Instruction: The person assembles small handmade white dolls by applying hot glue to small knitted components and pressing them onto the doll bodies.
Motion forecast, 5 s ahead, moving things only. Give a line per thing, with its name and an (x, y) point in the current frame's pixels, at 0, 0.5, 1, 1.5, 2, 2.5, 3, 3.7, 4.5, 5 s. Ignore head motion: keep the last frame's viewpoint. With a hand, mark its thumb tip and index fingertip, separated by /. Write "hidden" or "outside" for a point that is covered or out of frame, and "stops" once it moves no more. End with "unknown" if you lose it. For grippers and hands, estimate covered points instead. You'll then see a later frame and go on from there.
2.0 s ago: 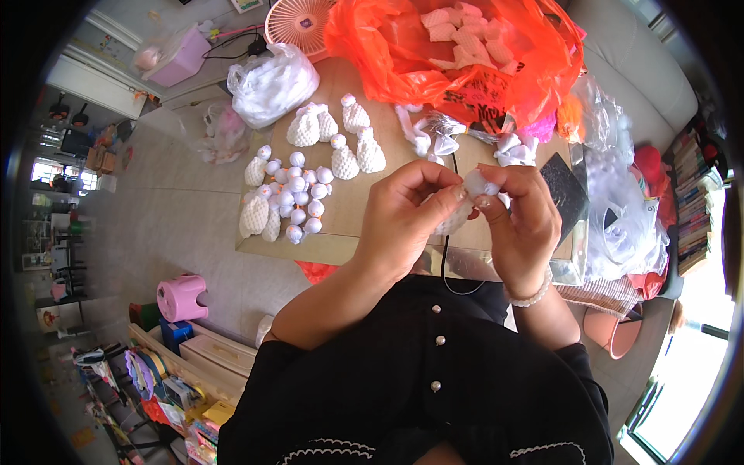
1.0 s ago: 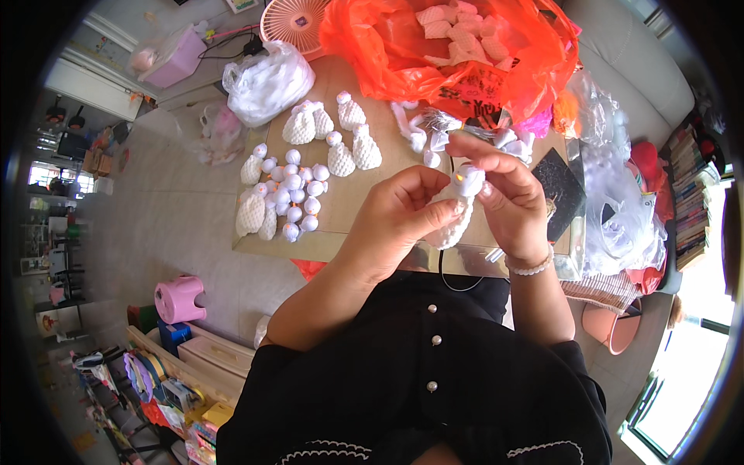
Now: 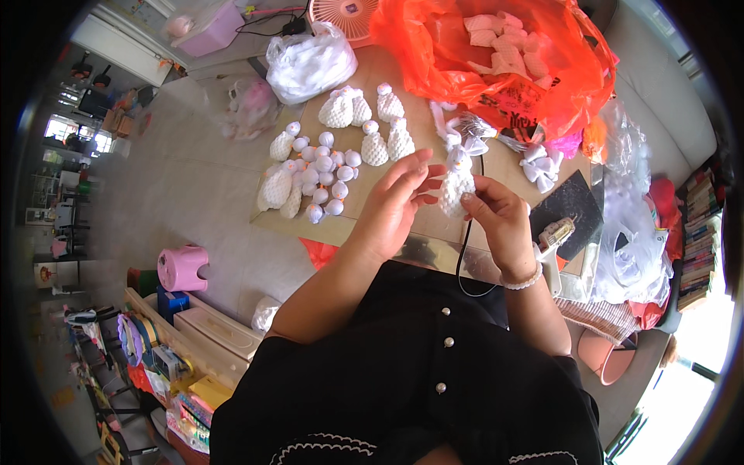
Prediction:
white knitted doll: (456, 186) (420, 206) (399, 197) (403, 188) (380, 142) stops
small white doll head: (464, 161) (464, 161) (464, 161) (464, 161) (464, 161) (464, 161) (464, 161) (457, 163) (496, 234) (495, 240)
left hand: (428, 174)/(435, 155) (400, 181)/(404, 164) (389, 181)/(390, 165) (371, 177)/(366, 170) (364, 197)/(358, 185) (455, 209)/(451, 200) (486, 255)/(478, 260) (455, 169)/(456, 152) (488, 240)/(492, 225) (482, 240)/(485, 237)
right hand: (462, 198)/(457, 184) (430, 215)/(430, 197) (410, 207)/(414, 188) (415, 193)/(417, 179) (404, 149)/(406, 144) (453, 207)/(463, 201) (480, 257)/(488, 251) (482, 256)/(483, 262) (496, 243)/(497, 221) (496, 245)/(495, 228)

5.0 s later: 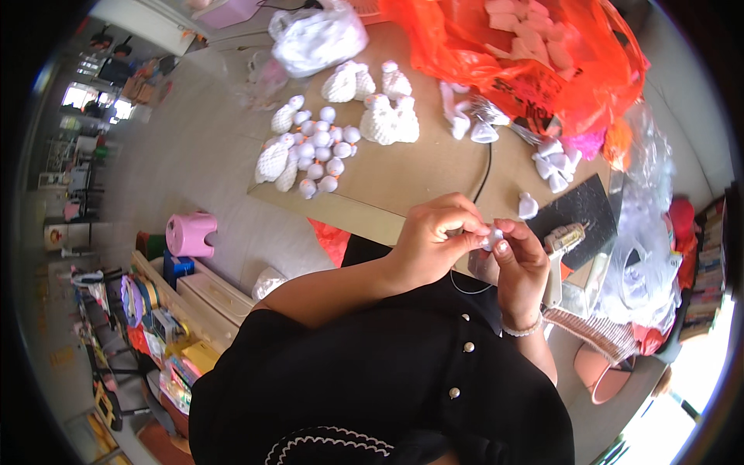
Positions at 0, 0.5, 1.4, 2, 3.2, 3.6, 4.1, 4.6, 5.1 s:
small white doll head: (492, 237) (466, 220) (461, 196) (575, 212) hidden hidden hidden hidden hidden
left hand: (477, 235)/(481, 233) (469, 232)/(474, 207) (460, 208)/(462, 186) (571, 224)/(583, 200) (522, 203)/(530, 188) (496, 206)/(499, 201) (485, 207)/(485, 206) (486, 215)/(490, 199) (483, 214)/(484, 208)
right hand: (493, 242)/(495, 223) (477, 214)/(484, 191) (630, 152)/(626, 146) (625, 148)/(623, 145) (548, 203)/(526, 200) (516, 206)/(497, 217) (495, 222)/(504, 212) (499, 221)/(508, 218) (509, 233)/(509, 235)

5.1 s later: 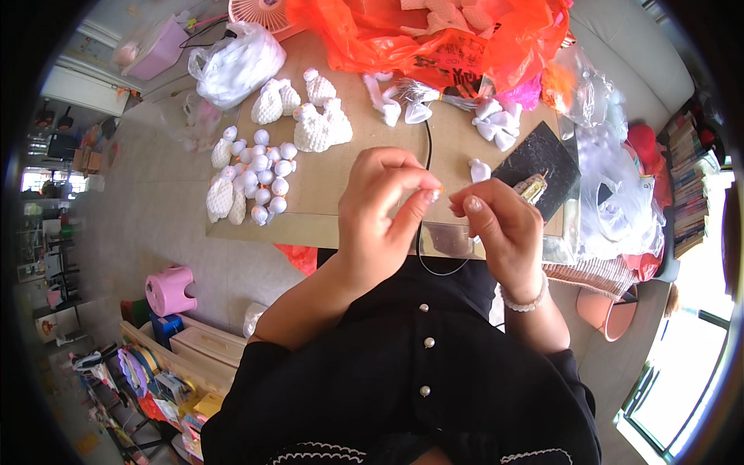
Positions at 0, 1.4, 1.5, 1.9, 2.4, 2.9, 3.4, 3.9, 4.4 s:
small white doll head: hidden (389, 168) (389, 168) (389, 168) (389, 168) (389, 168) (389, 168) (389, 168) (382, 181)
tiny orange beak: (442, 189) (444, 210) (445, 209) (444, 209) (443, 201) (444, 193) (435, 182) (380, 179) hidden
hot glue gun: (530, 191) (532, 247) (532, 246) (529, 246) (529, 258) (508, 259) (550, 261) (524, 204) (505, 200)
left hand: (431, 192)/(430, 185) (433, 213)/(436, 202) (433, 213)/(436, 202) (433, 214)/(437, 203) (429, 205)/(436, 194) (424, 197)/(437, 192) (414, 186)/(423, 178) (375, 182)/(376, 177) (372, 196)/(374, 189)
right hand: (464, 203)/(466, 205) (530, 284)/(511, 242) (529, 283)/(511, 242) (528, 279)/(511, 244) (507, 290)/(520, 258) (492, 277)/(513, 252) (518, 245)/(539, 229) (528, 228)/(540, 203) (399, 200)/(401, 174)

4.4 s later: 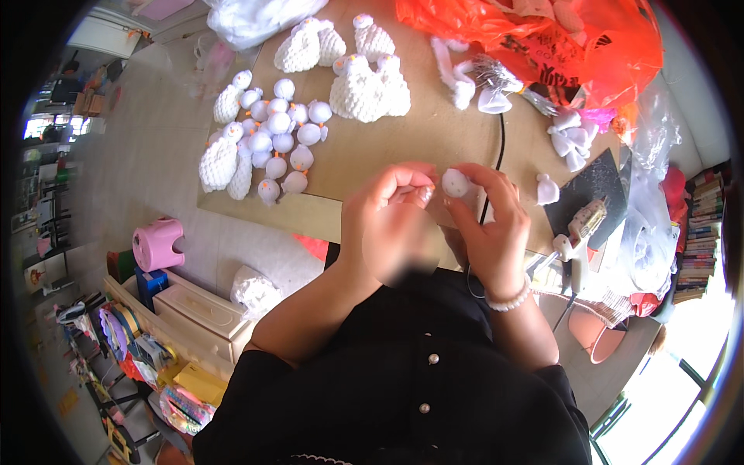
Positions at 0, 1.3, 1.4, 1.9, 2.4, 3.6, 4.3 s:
small white doll head: (455, 183) (476, 240) (477, 240) (476, 237) (480, 230) (472, 234) (471, 241)
tiny orange beak: hidden (455, 244) (457, 245) (461, 245) (474, 236) (469, 241) hidden
left hand: (425, 190)/(427, 183) (442, 242)/(446, 236) (445, 243)/(447, 237) (447, 243)/(448, 237) (447, 240)/(450, 223) (461, 243)/(464, 209) (460, 242)/(462, 240)
right hand: (454, 201)/(465, 171) (458, 250)/(484, 223) (458, 250)/(484, 223) (455, 250)/(482, 222) (458, 252)/(477, 213) (456, 254)/(471, 209) (452, 263)/(467, 217)

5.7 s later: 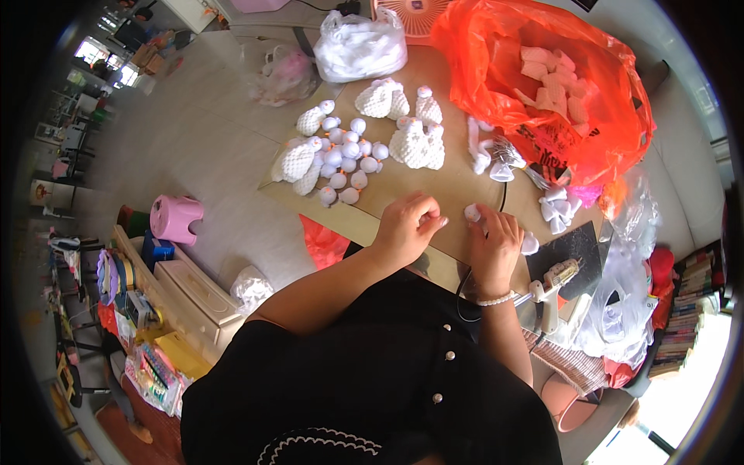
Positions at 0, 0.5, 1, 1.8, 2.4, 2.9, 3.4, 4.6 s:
white knitted piece: hidden hidden hidden (585, 166) (479, 318) (470, 353) (499, 303) (483, 303)
left hand: (440, 214)/(428, 215) (444, 208)/(441, 211) (539, 87)/(537, 86) (575, 172)/(574, 154) (469, 322)/(472, 311) (463, 347)/(465, 344) (494, 297)/(497, 291) (480, 299)/(483, 294)
right hand: (475, 224)/(479, 208) (500, 201)/(509, 181) (557, 86)/(561, 76) (579, 180)/(587, 162) (477, 317)/(491, 314) (469, 351)/(479, 346) (492, 304)/(504, 304) (483, 302)/(494, 302)

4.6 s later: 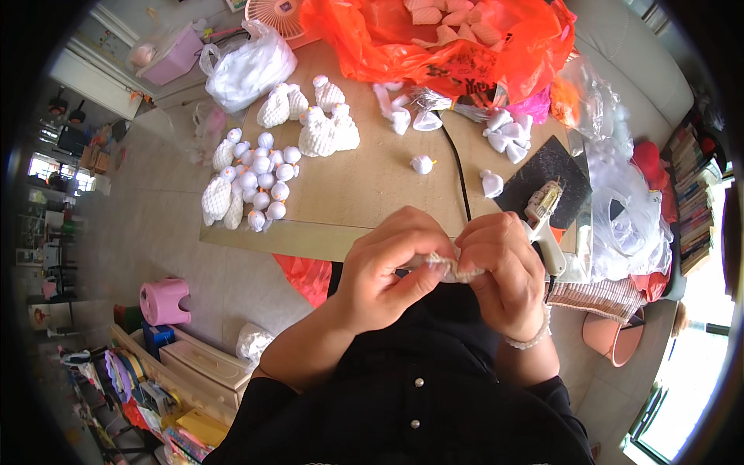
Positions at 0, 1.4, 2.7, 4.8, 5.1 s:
left hand: (445, 265)/(445, 257) (451, 286)/(428, 236) (444, 270)/(444, 256) (445, 262)/(430, 256) (447, 259)/(429, 257)
right hand: (453, 267)/(462, 260) (439, 285)/(450, 266) (446, 270)/(461, 249) (451, 266)/(456, 253) (445, 274)/(452, 252)

